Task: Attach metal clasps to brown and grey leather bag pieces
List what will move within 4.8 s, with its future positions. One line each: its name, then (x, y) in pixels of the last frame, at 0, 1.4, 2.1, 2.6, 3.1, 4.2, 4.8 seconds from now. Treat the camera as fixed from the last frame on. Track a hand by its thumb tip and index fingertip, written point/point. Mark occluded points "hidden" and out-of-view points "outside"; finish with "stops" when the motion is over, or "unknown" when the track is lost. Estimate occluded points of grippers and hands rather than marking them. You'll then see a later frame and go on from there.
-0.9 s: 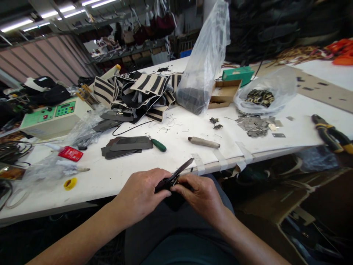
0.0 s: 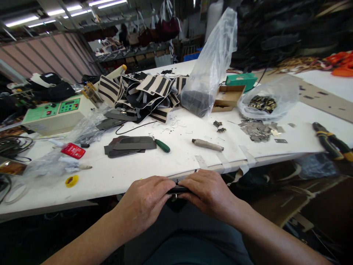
brown and grey leather bag piece: (178, 189) (179, 195) (171, 192) (168, 199) (163, 194) hidden hidden
gold metal clasp: (176, 196) (174, 201) (174, 198) (172, 198) (169, 198) hidden hidden
left hand: (167, 192)/(176, 187) (169, 198)/(178, 195) (167, 193)/(167, 182) (166, 202)/(166, 195) (157, 197)/(164, 197) (163, 201)/(166, 199) unknown
right hand: (180, 195)/(181, 190) (180, 194)/(183, 195) (182, 194)/(182, 192) (179, 205)/(169, 199) (170, 199)/(169, 195) unknown

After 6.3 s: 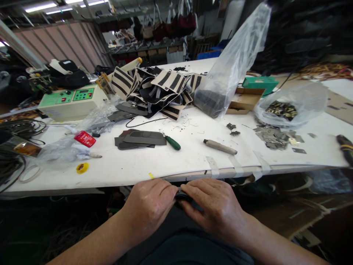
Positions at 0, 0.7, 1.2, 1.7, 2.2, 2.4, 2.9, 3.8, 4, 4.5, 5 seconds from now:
brown and grey leather bag piece: (181, 195) (181, 202) (180, 202) (185, 194) (189, 185) (187, 172) (182, 158) (177, 162) (177, 163) (181, 163) (179, 160)
gold metal clasp: hidden hidden hidden hidden (197, 187) (197, 169) (192, 155) (186, 154) (187, 156) (186, 157) (183, 154)
green-handled awl: (172, 143) (172, 143) (172, 143) (172, 143) (172, 143) (172, 143) (172, 143) (172, 143) (172, 143) (172, 143) (199, 152)
left hand: (174, 193)/(178, 195) (173, 203)/(176, 205) (172, 202)/(176, 202) (172, 204)/(179, 198) (181, 188)/(187, 184) (186, 174)/(187, 169) (184, 153)/(186, 153) (178, 155)/(180, 156) (178, 156)/(180, 157) (178, 156)/(180, 156) (177, 154)/(178, 153)
right hand: (183, 198)/(182, 192) (183, 211)/(185, 207) (181, 208)/(185, 208) (193, 208)/(192, 195) (196, 187)/(206, 178) (196, 171)/(199, 166) (189, 155)/(189, 153) (188, 157)/(182, 156) (188, 158)/(183, 157) (174, 146)/(176, 142) (206, 146)/(200, 148)

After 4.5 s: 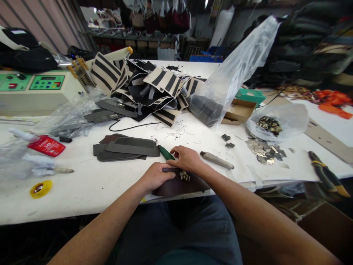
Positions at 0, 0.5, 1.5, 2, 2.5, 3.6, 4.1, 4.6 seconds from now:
brown and grey leather bag piece: (179, 183) (177, 179) (180, 176) (180, 177) (180, 177) (178, 176) (176, 178) (171, 178)
gold metal clasp: (184, 176) (182, 172) (182, 171) (182, 172) (181, 171) (179, 170) (179, 170) (175, 167)
green-handled awl: (166, 154) (200, 172) (194, 192) (192, 192) (188, 191) (191, 185) (194, 180) (185, 172)
left hand: (175, 175)/(178, 173) (174, 173)/(175, 170) (174, 174)/(175, 171) (174, 174)/(175, 171) (173, 174)/(174, 171) (171, 173)/(173, 171) (171, 172)/(172, 172) (169, 169)/(169, 173)
right hand: (170, 160)/(172, 154) (212, 169)/(203, 168) (195, 196)/(194, 190) (191, 192)/(191, 186) (189, 194)/(183, 185) (191, 192)/(184, 183) (193, 186)/(188, 176) (186, 178)/(180, 173)

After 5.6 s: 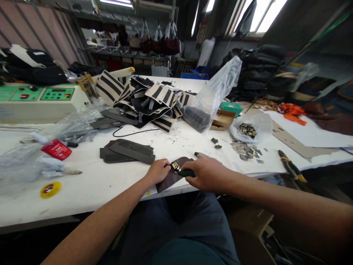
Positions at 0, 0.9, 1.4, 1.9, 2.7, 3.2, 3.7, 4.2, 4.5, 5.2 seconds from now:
brown and grey leather bag piece: (173, 174) (173, 183) (176, 185) (179, 189) (186, 191) (187, 192) (186, 194) (187, 193) (192, 186) (200, 195)
gold metal clasp: (175, 166) (180, 173) (185, 175) (189, 177) (195, 180) (194, 181) (194, 186) (194, 185) (195, 186) hidden
green-handled awl: (186, 173) (175, 155) stops
left hand: (173, 165)/(169, 168) (173, 176)/(174, 174) (176, 177)/(178, 176) (181, 179)/(182, 178) (189, 181)/(190, 182) (189, 182)/(194, 182) (190, 185)/(193, 185) (191, 185)/(195, 186) (192, 188)/(197, 189) (190, 200)/(199, 199)
right hand: (188, 174)/(183, 169) (179, 177)/(176, 169) (183, 180)/(183, 172) (187, 182)/(185, 175) (194, 185)/(192, 178) (194, 186)/(192, 180) (197, 187)/(195, 186) (196, 187)/(195, 185) (196, 189)/(194, 183) (206, 198)/(203, 193)

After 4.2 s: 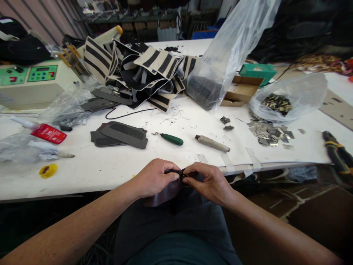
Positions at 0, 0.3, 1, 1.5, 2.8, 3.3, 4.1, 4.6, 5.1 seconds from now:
brown and grey leather bag piece: (173, 185) (179, 178) (178, 195) (170, 197) (170, 186) (168, 179) (172, 183) (172, 183) (167, 190)
small metal backing plate: hidden hidden hidden hidden hidden hidden hidden (268, 138) (259, 133)
left hand: (178, 176)/(184, 178) (178, 181)/(185, 182) (162, 201)/(173, 201) (149, 206)/(162, 211) (171, 208)/(171, 187) (168, 197)/(173, 180) (159, 191)/(176, 187) (161, 190)/(174, 182) (165, 195)/(172, 181)
right hand: (185, 179)/(184, 177) (184, 182)/(183, 174) (187, 199)/(183, 192) (183, 201)/(177, 198) (176, 178)/(171, 178) (187, 175)/(186, 178) (269, 143)/(270, 143) (266, 138)/(268, 138) (259, 132)/(258, 133)

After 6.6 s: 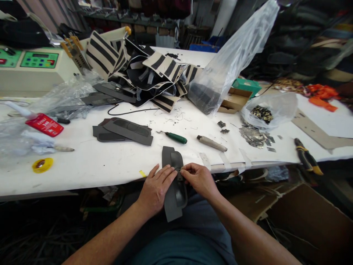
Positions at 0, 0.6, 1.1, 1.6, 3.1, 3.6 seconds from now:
grey tape-wrapped metal tool: (212, 144) (210, 143) (213, 143) (191, 157) (201, 162) (201, 168)
right hand: (181, 171)/(181, 173) (205, 146)/(207, 141) (214, 133)/(209, 132) (188, 137)/(190, 149) (194, 151)/(196, 156) (183, 157)/(186, 167)

